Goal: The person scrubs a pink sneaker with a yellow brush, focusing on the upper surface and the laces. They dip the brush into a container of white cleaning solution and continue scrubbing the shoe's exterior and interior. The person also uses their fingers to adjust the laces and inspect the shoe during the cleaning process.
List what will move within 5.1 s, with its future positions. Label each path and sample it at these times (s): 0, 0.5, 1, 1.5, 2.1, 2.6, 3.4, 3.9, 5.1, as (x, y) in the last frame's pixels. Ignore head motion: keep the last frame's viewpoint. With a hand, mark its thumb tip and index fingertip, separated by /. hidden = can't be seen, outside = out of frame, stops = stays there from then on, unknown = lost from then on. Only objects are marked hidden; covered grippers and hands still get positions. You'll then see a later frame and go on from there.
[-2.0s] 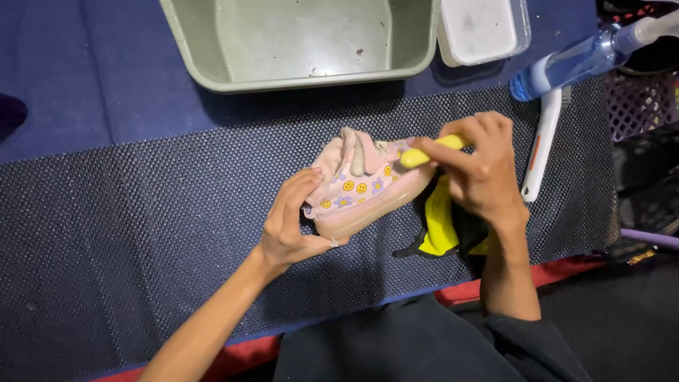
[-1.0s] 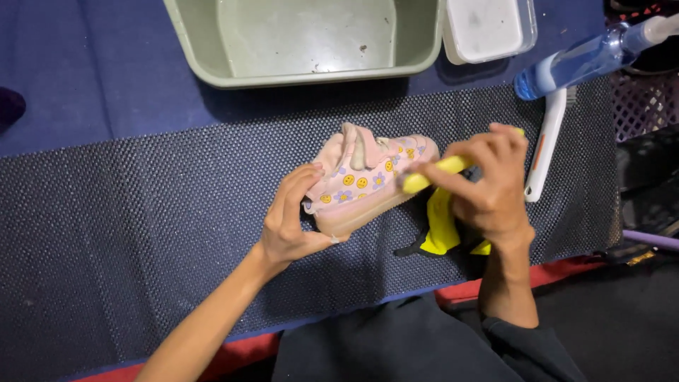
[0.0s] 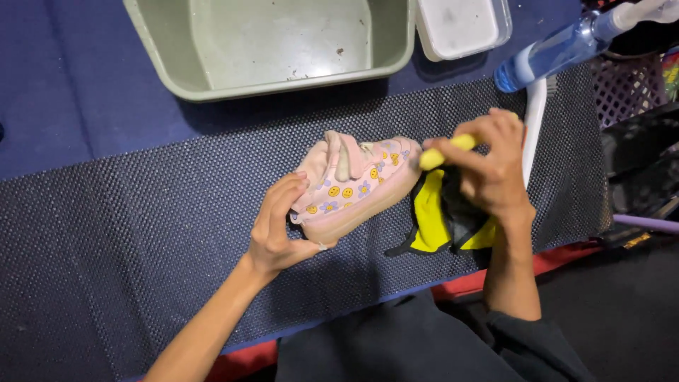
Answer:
pink patterned sneaker: (351, 188) (357, 190) (362, 194) (366, 197) (365, 201) (366, 197) (363, 196) (365, 197) (358, 191)
yellow scrub brush: (456, 146) (463, 139) (451, 153) (445, 147) (428, 150) (446, 141) (458, 150) (452, 137) (448, 165)
left hand: (344, 233)/(301, 188) (338, 241)/(308, 196) (326, 254)/(324, 214) (330, 246)/(329, 222) (327, 254)/(334, 227) (329, 254)/(335, 224) (328, 249)/(327, 218) (328, 254)/(329, 221) (337, 236)/(318, 199)
right hand: (448, 152)/(432, 147) (454, 146)/(442, 138) (447, 158)/(434, 152) (437, 154)/(427, 149) (418, 158)/(407, 153) (441, 147)/(429, 141) (448, 156)/(435, 150) (447, 141)/(436, 135) (441, 175)/(430, 171)

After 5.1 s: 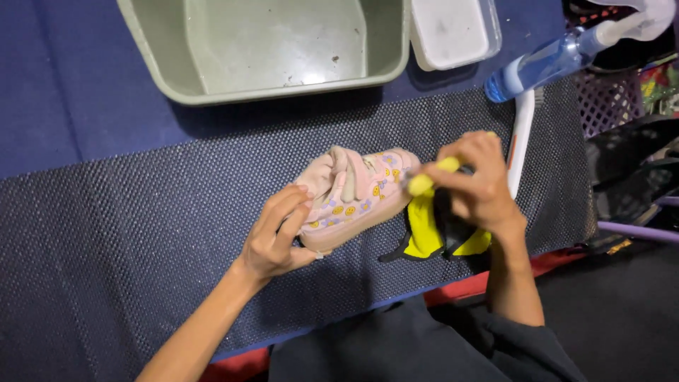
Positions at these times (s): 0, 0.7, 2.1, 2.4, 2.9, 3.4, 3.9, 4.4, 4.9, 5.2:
yellow scrub brush: (441, 170) (439, 169) (368, 213) (344, 247) (348, 241) (370, 235) (395, 217) (427, 196) (459, 168) (449, 174)
left hand: (332, 241)/(313, 205) (336, 244)/(307, 199) (328, 238)/(311, 209) (331, 242)/(301, 208) (333, 246)/(296, 203) (332, 244)/(295, 200) (334, 243)/(297, 201) (340, 241)/(298, 201) stops
right hand: (435, 180)/(424, 176) (426, 172)/(413, 173) (374, 222)/(351, 205) (342, 249)/(320, 239) (348, 249)/(326, 238) (365, 241)/(336, 237) (396, 221)/(371, 220) (425, 199)/(408, 203) (450, 173)/(439, 164) (438, 183)/(429, 171)

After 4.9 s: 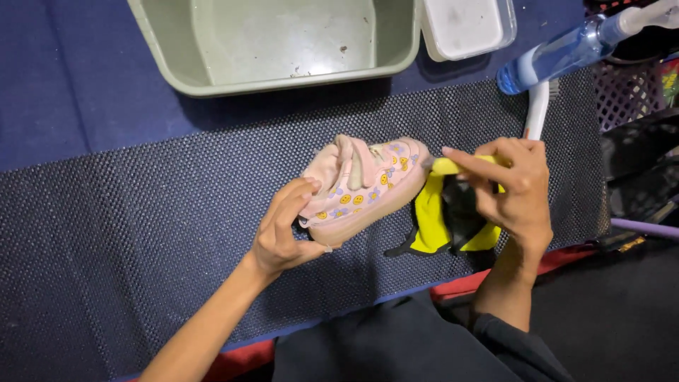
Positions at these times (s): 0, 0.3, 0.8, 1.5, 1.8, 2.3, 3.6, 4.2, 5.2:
pink patterned sneaker: (362, 189) (361, 189) (365, 192) (370, 196) (371, 196) (374, 196) (367, 192) (364, 189) (363, 182)
yellow scrub brush: (469, 164) (459, 170) (460, 162) (465, 160) (460, 176) (453, 170) (427, 185) (425, 174) (367, 215)
left hand: (347, 236)/(310, 196) (348, 235)/(310, 195) (341, 234)/(322, 200) (328, 240)/(334, 221) (329, 233)/(339, 223) (331, 232)/(343, 224) (336, 224)/(328, 201) (335, 228)/(322, 198) (331, 225)/(317, 192)
right hand: (459, 169)/(448, 160) (447, 179)/(438, 167) (451, 171)/(441, 155) (455, 166)/(444, 150) (452, 181)/(438, 166) (443, 177)/(430, 160) (416, 198)/(402, 182) (416, 189)/(398, 168) (366, 215)/(347, 210)

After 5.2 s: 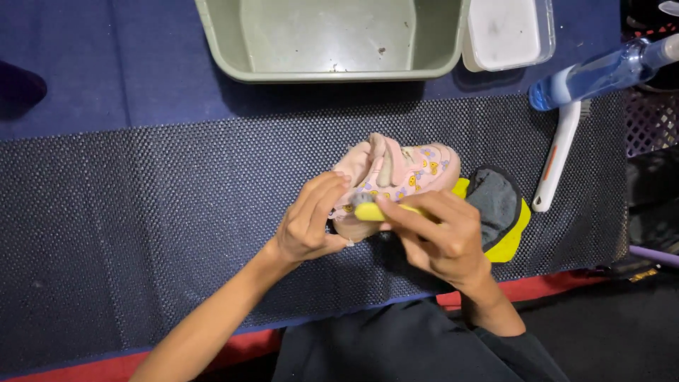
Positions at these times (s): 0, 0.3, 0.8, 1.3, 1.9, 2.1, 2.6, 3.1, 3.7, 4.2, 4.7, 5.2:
pink patterned sneaker: (393, 180) (394, 188) (394, 196) (394, 199) (395, 193) (392, 189) (390, 183) (384, 191) (390, 179) (363, 168) stops
yellow scrub brush: (395, 212) (417, 207) (445, 203) (436, 195) (414, 227) (392, 232) (402, 217) (400, 231) (413, 225) (509, 49) (507, 36) outside
left hand: (356, 220)/(347, 186) (364, 225)/(357, 198) (357, 221)/(359, 208) (358, 225)/(361, 211) (351, 219)/(357, 205) (366, 226)/(357, 197) (368, 232)/(342, 186) (363, 229)/(351, 208) (368, 212)/(338, 188) (350, 213)/(302, 156) stops
right hand: (393, 213)/(376, 205) (412, 213)/(405, 192) (438, 215)/(435, 183) (435, 206)/(421, 178) (410, 237)/(395, 211) (385, 238)/(371, 229) (418, 224)/(389, 213) (410, 234)/(382, 224) (409, 230)/(400, 226) (504, 65)/(500, 55) (500, 44)/(488, 37) (552, 5)/outside

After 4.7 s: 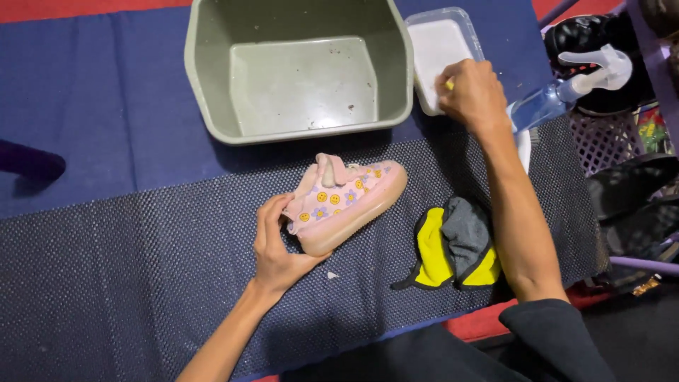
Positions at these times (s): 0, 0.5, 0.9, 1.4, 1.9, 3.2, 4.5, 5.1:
pink patterned sneaker: (341, 202) (342, 202) (342, 202) (342, 201) (343, 200) (347, 208) (350, 218) (362, 223)
yellow scrub brush: (453, 85) (482, 50) (466, 54) (466, 63) (462, 67) (468, 104) (348, 260) (367, 276)
left hand: (333, 243)/(286, 197) (334, 245)/(285, 198) (333, 243)/(285, 198) (334, 243)/(286, 199) (334, 244)/(286, 198) (342, 248)/(297, 212) (345, 259)/(311, 235) (352, 267)/(330, 243)
right hand: (449, 91)/(438, 87) (479, 60)/(481, 27) (477, 69)/(462, 35) (449, 63)/(468, 72) (463, 75)/(464, 48) (467, 108)/(472, 79) (377, 264)/(323, 252) (380, 279)/(351, 266)

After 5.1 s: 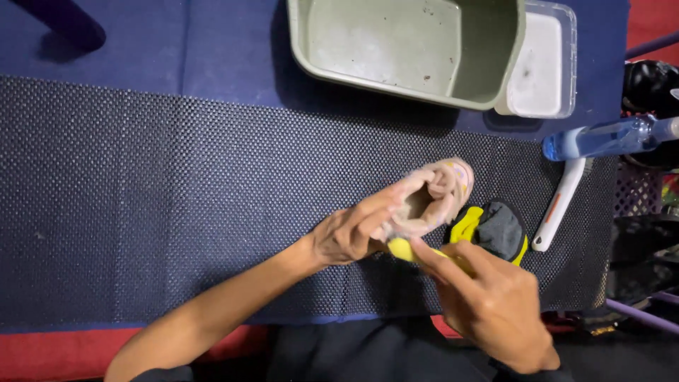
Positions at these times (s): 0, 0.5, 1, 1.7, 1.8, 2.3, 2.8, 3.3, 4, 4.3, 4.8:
pink patterned sneaker: (424, 201) (421, 210) (422, 212) (418, 212) (418, 213) (421, 213) stops
yellow scrub brush: (426, 256) (498, 234) (498, 228) (495, 227) (492, 225) (495, 226) (494, 225) (491, 223) stops
left hand: (399, 242)/(386, 212) (393, 245)/(391, 222) (383, 248)/(374, 231) (361, 215)/(358, 208) (358, 210)/(357, 202) (367, 219)/(378, 213) (386, 203)/(390, 208) (420, 205)/(422, 196) (409, 180)/(413, 194) (423, 192)/(425, 190) (434, 202)/(433, 198)
right hand: (437, 262)/(414, 241) (489, 240)/(495, 219) (490, 231)/(497, 211) (486, 228)/(493, 209) (486, 228)/(493, 209) (484, 227)/(492, 207) (484, 225)/(492, 207) (482, 224)/(489, 204) (483, 224)/(488, 203) stops

